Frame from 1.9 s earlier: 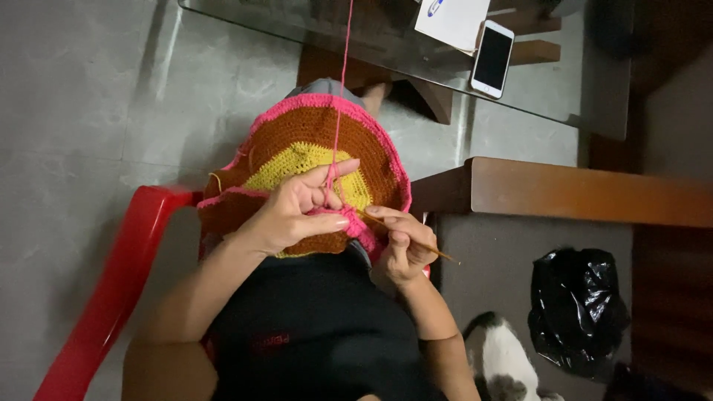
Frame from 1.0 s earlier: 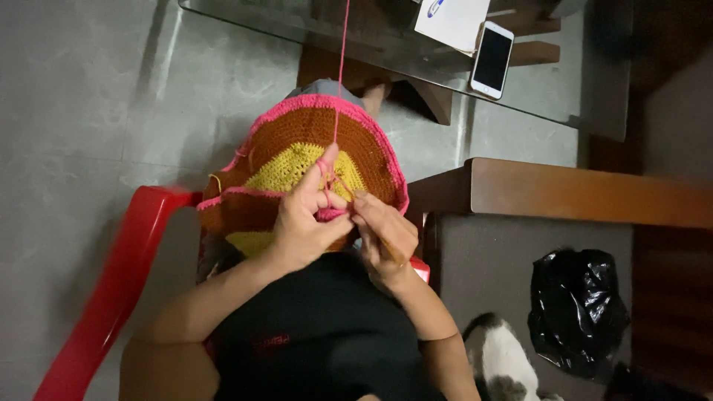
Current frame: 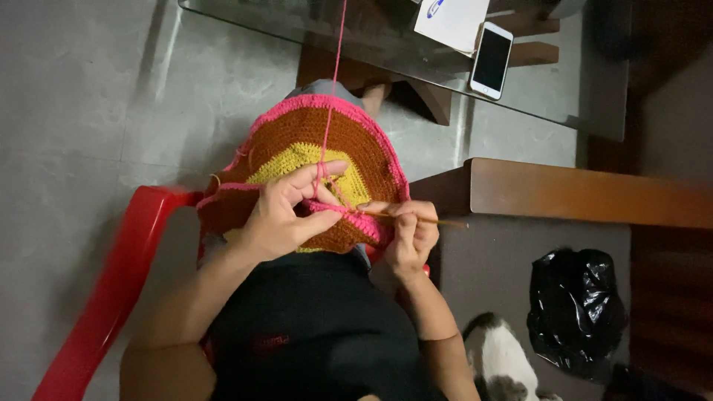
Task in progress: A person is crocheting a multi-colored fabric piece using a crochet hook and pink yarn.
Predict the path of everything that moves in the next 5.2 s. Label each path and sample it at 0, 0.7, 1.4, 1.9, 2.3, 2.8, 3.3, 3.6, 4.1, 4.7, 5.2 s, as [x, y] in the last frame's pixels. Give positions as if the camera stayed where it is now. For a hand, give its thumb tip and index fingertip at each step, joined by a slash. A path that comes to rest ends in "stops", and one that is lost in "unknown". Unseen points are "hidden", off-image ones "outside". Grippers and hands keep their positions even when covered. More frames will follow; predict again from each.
gold crochet hook: [408, 218] [398, 241] [407, 228] [395, 225] [363, 226] [377, 233] [399, 239] [386, 226] [363, 220] [402, 241] [369, 226]
pink yarn strand: [332, 95] [319, 94] [324, 95] [317, 95] [330, 94] [330, 93] [318, 93] [336, 93] [336, 94] [321, 93] [333, 93]
left hand: [338, 214]/[348, 161] [331, 213]/[338, 184] [335, 208]/[338, 163] [334, 202]/[333, 155] [347, 224]/[331, 151] [344, 218]/[321, 137] [330, 205]/[324, 148] [356, 223]/[349, 163] [349, 219]/[333, 147] [333, 208]/[341, 154] [354, 224]/[347, 151]
right hand: [414, 216]/[401, 216] [399, 245]/[386, 237] [409, 224]/[396, 222] [394, 219]/[385, 218] [351, 227]/[352, 218] [362, 238]/[357, 220] [401, 240]/[389, 234] [376, 222]/[367, 213] [350, 218]/[353, 209] [407, 241]/[391, 237] [359, 227]/[360, 218]

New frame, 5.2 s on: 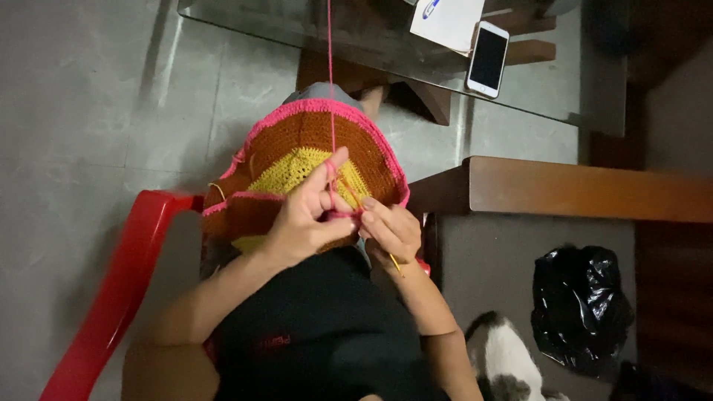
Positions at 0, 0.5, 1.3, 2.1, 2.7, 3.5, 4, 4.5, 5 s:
gold crochet hook: [370, 225] [401, 237] [407, 235] [407, 220] [406, 225] [400, 211] [385, 199] [377, 208] [378, 215]
pink yarn strand: [332, 95] [328, 96] [330, 95] [329, 95] [328, 94] [329, 92] [324, 91] [305, 98] [317, 99]
left hand: [355, 223]/[347, 151] [353, 227]/[349, 153] [342, 223]/[353, 168] [353, 217]/[347, 143] [338, 220]/[343, 159] [358, 203]/[355, 209] [342, 202]/[340, 209] [332, 207]/[322, 148] [346, 226]/[313, 141]
right hand: [360, 226]/[361, 217] [399, 236]/[391, 227] [411, 234]/[397, 238] [414, 216]/[400, 216] [402, 219]/[393, 220] [383, 204]/[380, 203] [366, 247]/[365, 191] [363, 204]/[362, 200] [361, 210]/[358, 206]

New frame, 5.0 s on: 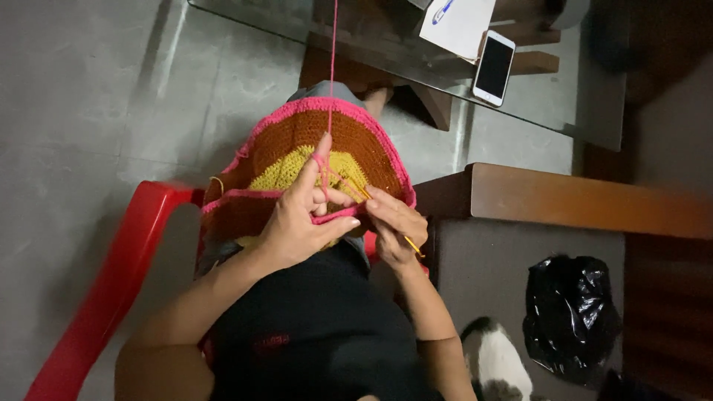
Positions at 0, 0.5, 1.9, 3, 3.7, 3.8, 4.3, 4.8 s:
gold crochet hook: [384, 215] [395, 212] [410, 211] [399, 244] [385, 228] [371, 219] [401, 243] [396, 233]
left hand: [354, 225]/[324, 137] [353, 234]/[330, 139] [352, 229]/[348, 158] [342, 212]/[350, 171] [346, 210]/[336, 148] [351, 218]/[340, 151] [337, 214]/[349, 178] [351, 221]/[344, 160]
right hand: [368, 209]/[365, 205] [382, 210]/[377, 204] [402, 205]/[388, 205] [391, 241]/[379, 233] [370, 222]/[364, 211] [370, 246]/[357, 208] [402, 248]/[386, 235] [390, 234]/[380, 223]

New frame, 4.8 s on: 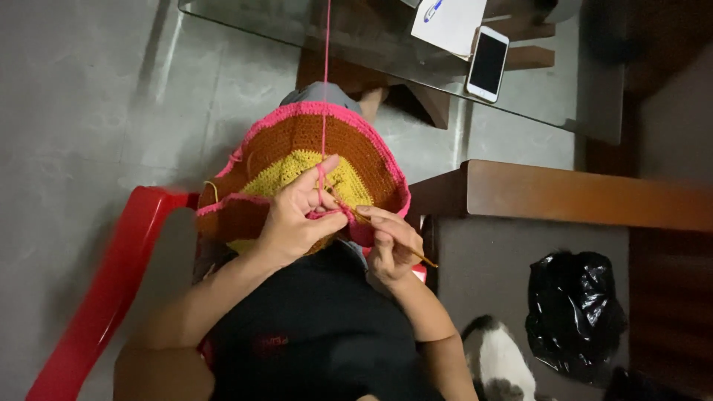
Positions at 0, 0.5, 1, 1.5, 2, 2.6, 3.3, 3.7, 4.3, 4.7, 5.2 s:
gold crochet hook: [388, 232] [376, 228] [384, 238] [400, 239] [390, 219] [398, 208] [404, 219] [389, 217] [388, 217] [401, 222] [392, 235]
left hand: [343, 220]/[335, 160] [346, 222]/[335, 154] [341, 223]/[333, 157] [332, 222]/[343, 172] [346, 232]/[343, 166] [346, 218]/[331, 145] [334, 226]/[345, 161] [346, 227]/[338, 157] [337, 228]/[338, 160] [338, 223]/[342, 163] [339, 217]/[344, 161]
right hand: [381, 232]/[372, 222] [364, 230]/[358, 215] [378, 239]/[364, 218] [414, 240]/[395, 240] [391, 216]/[379, 211] [411, 200]/[393, 204] [419, 217]/[400, 217] [382, 210]/[372, 210] [389, 215]/[377, 209] [401, 219]/[388, 222] [385, 232]/[378, 231]

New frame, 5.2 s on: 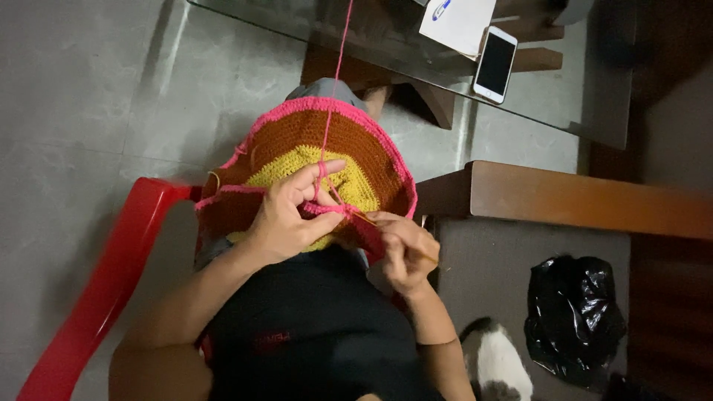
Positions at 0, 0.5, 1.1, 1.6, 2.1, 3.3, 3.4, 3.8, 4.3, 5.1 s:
gold crochet hook: [394, 235] [380, 246] [384, 234] [366, 230] [400, 244] [410, 242] [396, 242] [383, 229] [408, 231] [383, 227]
pink yarn strand: [333, 95] [334, 93] [337, 95] [346, 95] [333, 94] [339, 96] [351, 97] [341, 98] [332, 97] [340, 98]
left hand: [342, 216]/[348, 159] [336, 217]/[339, 169] [351, 225]/[354, 166] [355, 225]/[357, 164] [340, 211]/[348, 165] [365, 252]/[350, 152] [366, 231]/[343, 151] [358, 232]/[336, 146] [354, 226]/[354, 156] [360, 232]/[357, 160]
right hand: [388, 232]/[380, 230] [363, 252]/[354, 232] [381, 243]/[368, 223] [355, 234]/[350, 220] [404, 244]/[385, 236] [410, 242]/[392, 231] [385, 242]/[378, 228] [374, 240]/[371, 221] [418, 233]/[398, 222] [373, 230]/[372, 215]

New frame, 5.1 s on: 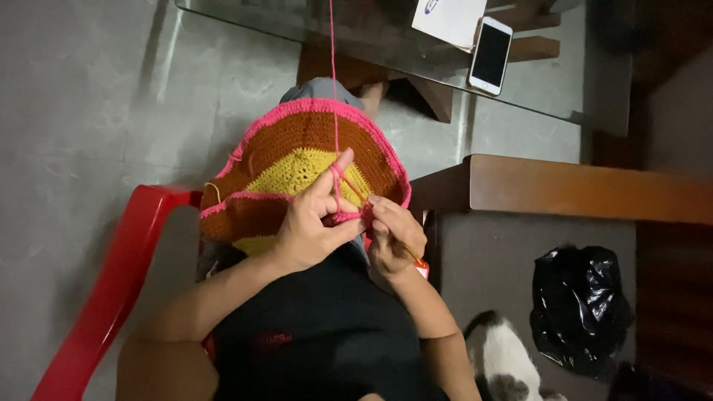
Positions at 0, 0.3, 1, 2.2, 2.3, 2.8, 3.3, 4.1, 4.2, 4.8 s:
gold crochet hook: [383, 223] [388, 223] [389, 227] [415, 237] [414, 239] [409, 225] [399, 204] [360, 223] [363, 221] [402, 200]
brown, yellow and pink crocheted piece: [304, 170] [305, 171] [302, 171] [306, 172] [307, 171] [304, 170] [305, 170] [289, 176] [286, 178] [297, 174]
pink yarn strand: [334, 95] [335, 93] [333, 94] [331, 94] [332, 94] [327, 94] [327, 92] [316, 92] [314, 91] [322, 98]
left hand: [359, 228]/[354, 157] [363, 229]/[355, 154] [361, 230]/[350, 145] [352, 223]/[360, 170] [349, 229]/[361, 172] [350, 223]/[362, 177] [349, 200]/[337, 215] [334, 223]/[328, 159] [339, 230]/[340, 161] [347, 220]/[359, 174]
right hand: [373, 226]/[372, 211] [390, 226]/[376, 211] [380, 226]/[371, 215] [427, 238]/[405, 233] [421, 240]/[402, 234] [420, 225]/[400, 221] [364, 227]/[381, 182] [345, 211]/[339, 200] [348, 215]/[345, 204] [408, 192]/[388, 196]

